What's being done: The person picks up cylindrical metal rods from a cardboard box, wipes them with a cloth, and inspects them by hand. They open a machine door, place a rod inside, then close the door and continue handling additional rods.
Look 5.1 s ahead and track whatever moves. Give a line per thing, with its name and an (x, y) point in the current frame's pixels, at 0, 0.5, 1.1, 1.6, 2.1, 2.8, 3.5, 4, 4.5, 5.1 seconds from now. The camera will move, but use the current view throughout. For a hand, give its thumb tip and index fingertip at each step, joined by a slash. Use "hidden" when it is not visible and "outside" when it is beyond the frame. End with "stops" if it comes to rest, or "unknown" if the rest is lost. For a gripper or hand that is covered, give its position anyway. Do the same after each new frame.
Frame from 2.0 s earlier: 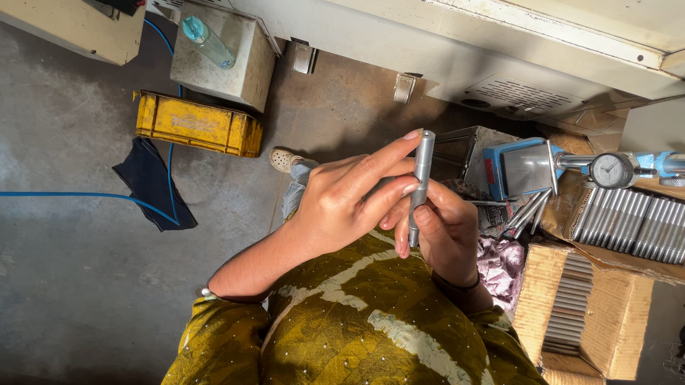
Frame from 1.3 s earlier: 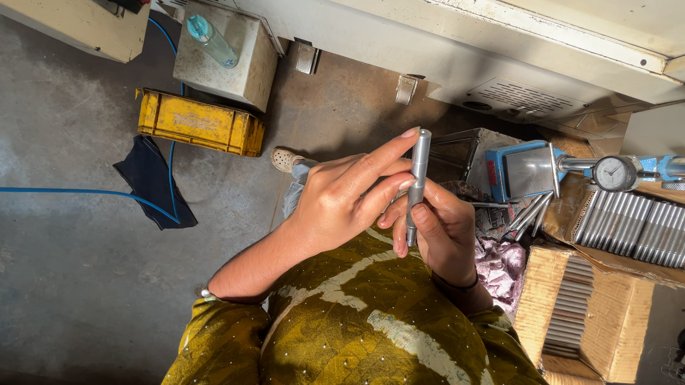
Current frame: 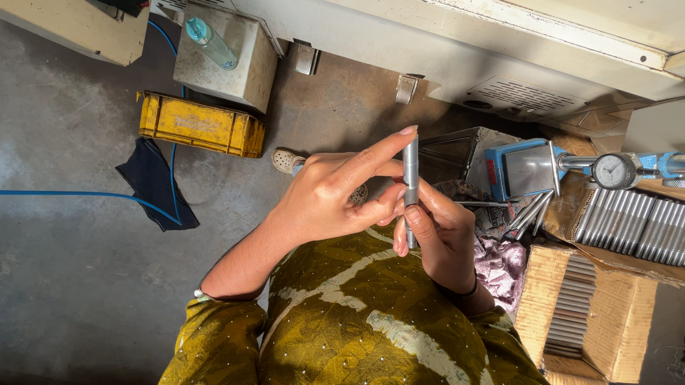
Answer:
stepped steel rod: (411, 189) (412, 188) (427, 177) (420, 175) (415, 178) (422, 171) (425, 171) (422, 175) (426, 176) (514, 236)
left hand: (397, 188)/(407, 131) (391, 184)/(404, 133) (397, 171)/(396, 118) (409, 175)/(410, 158) (400, 172)/(385, 169) (391, 165)/(373, 162) (358, 126)/(360, 97) (413, 194)/(410, 165) (413, 179)/(422, 171) (481, 198)/(483, 196)
right hand: (412, 208)/(397, 177) (412, 206)/(400, 173) (438, 196)/(410, 171) (421, 192)/(408, 168) (426, 188)/(400, 171) (442, 172)/(413, 179) (441, 170)/(408, 181) (441, 173)/(416, 169) (442, 172)/(415, 173) (521, 245)/(526, 238)

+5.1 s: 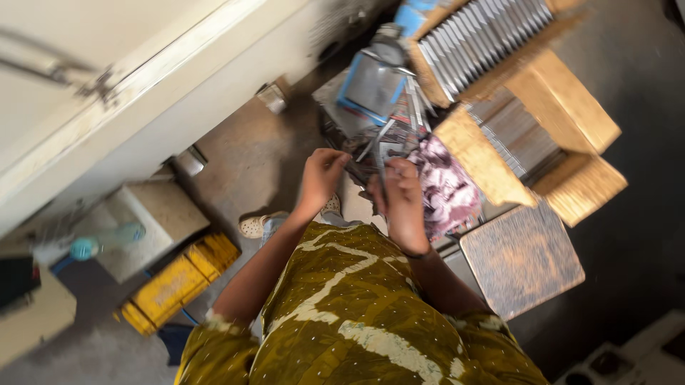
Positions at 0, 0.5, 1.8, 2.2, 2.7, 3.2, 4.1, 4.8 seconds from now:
stepped steel rod: (380, 171) (472, 229) (347, 195) (314, 213) (292, 235) (295, 241) (433, 208) (469, 228)
stepped steel rod: (376, 140) (376, 140) (376, 140) (376, 140) (376, 140) (376, 140) (376, 140) (392, 148)
silver snap gauge: hidden (396, 152) (339, 203) (314, 211) (290, 236) (293, 236) (384, 172) (400, 162)
left hand: (347, 158)/(348, 155) (391, 153)/(395, 136) (333, 169)/(339, 184) (303, 188)/(315, 194) (272, 213)/(289, 205) (276, 215)/(288, 206) (387, 155)/(389, 151) (380, 135)/(379, 132)
right hand: (390, 172)/(389, 163) (479, 236)/(469, 237) (359, 206)/(353, 193) (326, 217)/(327, 210) (303, 236)/(311, 232) (304, 242)/(313, 236) (417, 210)/(423, 227) (456, 228)/(452, 243)

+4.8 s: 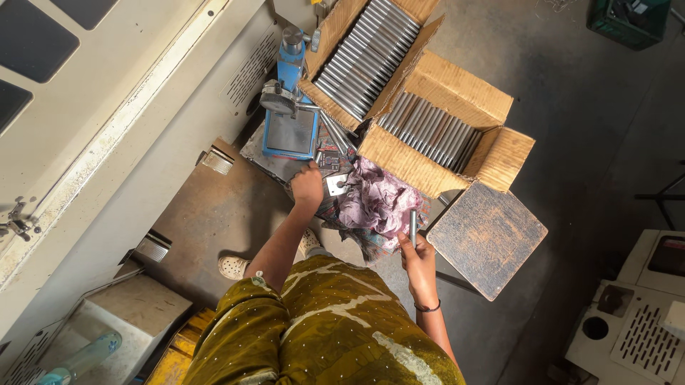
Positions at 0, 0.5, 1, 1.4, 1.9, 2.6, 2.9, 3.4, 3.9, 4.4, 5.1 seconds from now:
stepped steel rod: (413, 230) (396, 227) (396, 227) (391, 220) (403, 228) (355, 219) (300, 230) (270, 259) (336, 238) (401, 222) (392, 168)
black snap gauge: hidden hidden (324, 163) (329, 163) (329, 170) (302, 201) (282, 237) (250, 272) (308, 245) (320, 176) (320, 167)
left hand: (314, 170)/(311, 168) (342, 184)/(336, 182) (323, 173)/(328, 166) (328, 170)/(333, 163) (329, 183)/(328, 171) (294, 187)/(308, 191) (278, 209)/(289, 217) (247, 239)/(262, 253) (301, 219)/(310, 230) (322, 175)/(319, 162) (308, 183)/(310, 178)
right hand: (402, 234)/(403, 249) (387, 233)/(392, 250) (388, 232)/(391, 249) (383, 225)/(387, 244) (394, 233)/(395, 250) (354, 226)/(357, 222) (309, 237)/(302, 228) (279, 260)/(279, 256) (318, 245)/(330, 259) (390, 228)/(397, 234) (417, 181)/(404, 172)

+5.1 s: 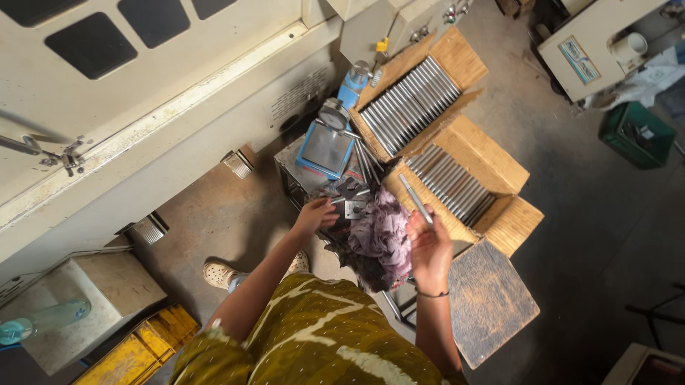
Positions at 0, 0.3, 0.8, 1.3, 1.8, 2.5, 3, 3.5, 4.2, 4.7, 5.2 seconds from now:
stepped steel rod: (416, 200) (436, 112) (411, 104) (392, 117) (393, 115) hidden hidden hidden hidden hidden hidden
stepped steel rod: (348, 197) (348, 197) (348, 197) (348, 197) (348, 197) (348, 197) (356, 199) (387, 196) (361, 209) (252, 226) (165, 209)
left hand: (331, 198)/(332, 195) (275, 235)/(283, 232) (238, 258)/(248, 252) (240, 250)/(251, 245) (265, 227)/(279, 222) (279, 221)/(292, 217) (267, 227)/(280, 223) (307, 217)/(315, 210) (331, 225)/(323, 206) (225, 251)/(177, 222) (121, 294)/(50, 289)
right hand: (437, 216)/(426, 207) (442, 131)/(443, 119) (405, 114)/(416, 109) (387, 113)/(387, 106) (400, 121)/(397, 112) (331, 204)/(335, 195) (338, 202)/(337, 197) (410, 186)/(397, 190) (374, 199)/(366, 202) (266, 237)/(244, 232) (158, 288)/(142, 248)

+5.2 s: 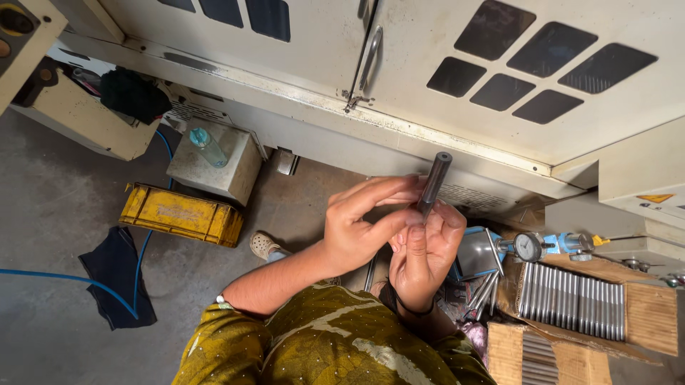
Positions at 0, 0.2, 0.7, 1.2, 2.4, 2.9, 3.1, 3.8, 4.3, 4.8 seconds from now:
stepped steel rod: (430, 190) (424, 184) (412, 182) (413, 196) (355, 200) (354, 210) (355, 213) (352, 213) (353, 210) (360, 215)
left hand: (411, 213)/(410, 177) (410, 204)/(408, 181) (387, 183)/(387, 175) (396, 202)/(400, 191) (315, 184)/(305, 185) (337, 221)/(343, 202) (340, 223)/(346, 208) (345, 227)/(350, 209) (341, 219)/(349, 208) (350, 219)/(360, 210)
right hand: (417, 229)/(437, 202) (409, 220)/(431, 196) (405, 214)/(416, 186) (405, 226)/(422, 203) (365, 230)/(356, 200) (360, 240)/(359, 210) (360, 244)/(362, 213) (354, 241)/(367, 223) (357, 229)/(360, 229) (358, 225)/(359, 233)

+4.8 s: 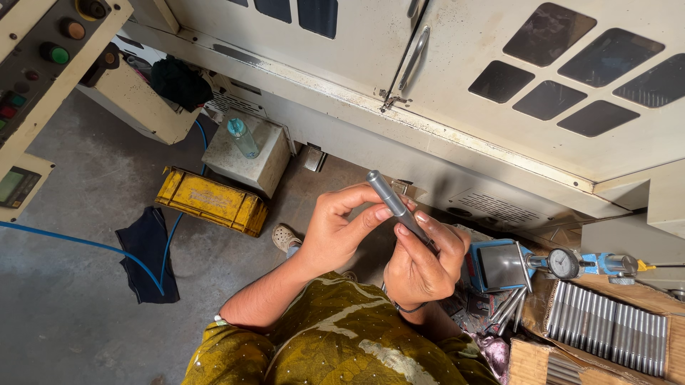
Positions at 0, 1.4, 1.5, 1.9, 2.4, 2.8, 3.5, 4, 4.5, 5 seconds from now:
stepped steel rod: (399, 210) (385, 203) (391, 202) (388, 202) (377, 206) (378, 211) (375, 218) (377, 215) (393, 213) (412, 221)
left hand: (390, 212)/(400, 204) (339, 188)/(345, 158) (336, 164)/(338, 162) (377, 217)/(395, 193) (370, 207)/(383, 200) (371, 212)/(381, 203) (367, 228)/(380, 213) (374, 223)/(390, 206) (347, 184)/(359, 195) (405, 221)/(402, 198)
right hand: (396, 219)/(397, 227) (395, 213)/(393, 214) (401, 211)/(400, 212) (394, 212)/(401, 207) (385, 227)/(389, 203) (401, 229)/(376, 211) (397, 239)/(382, 216) (394, 237)/(388, 211) (410, 227)/(386, 208) (423, 242)/(426, 220)

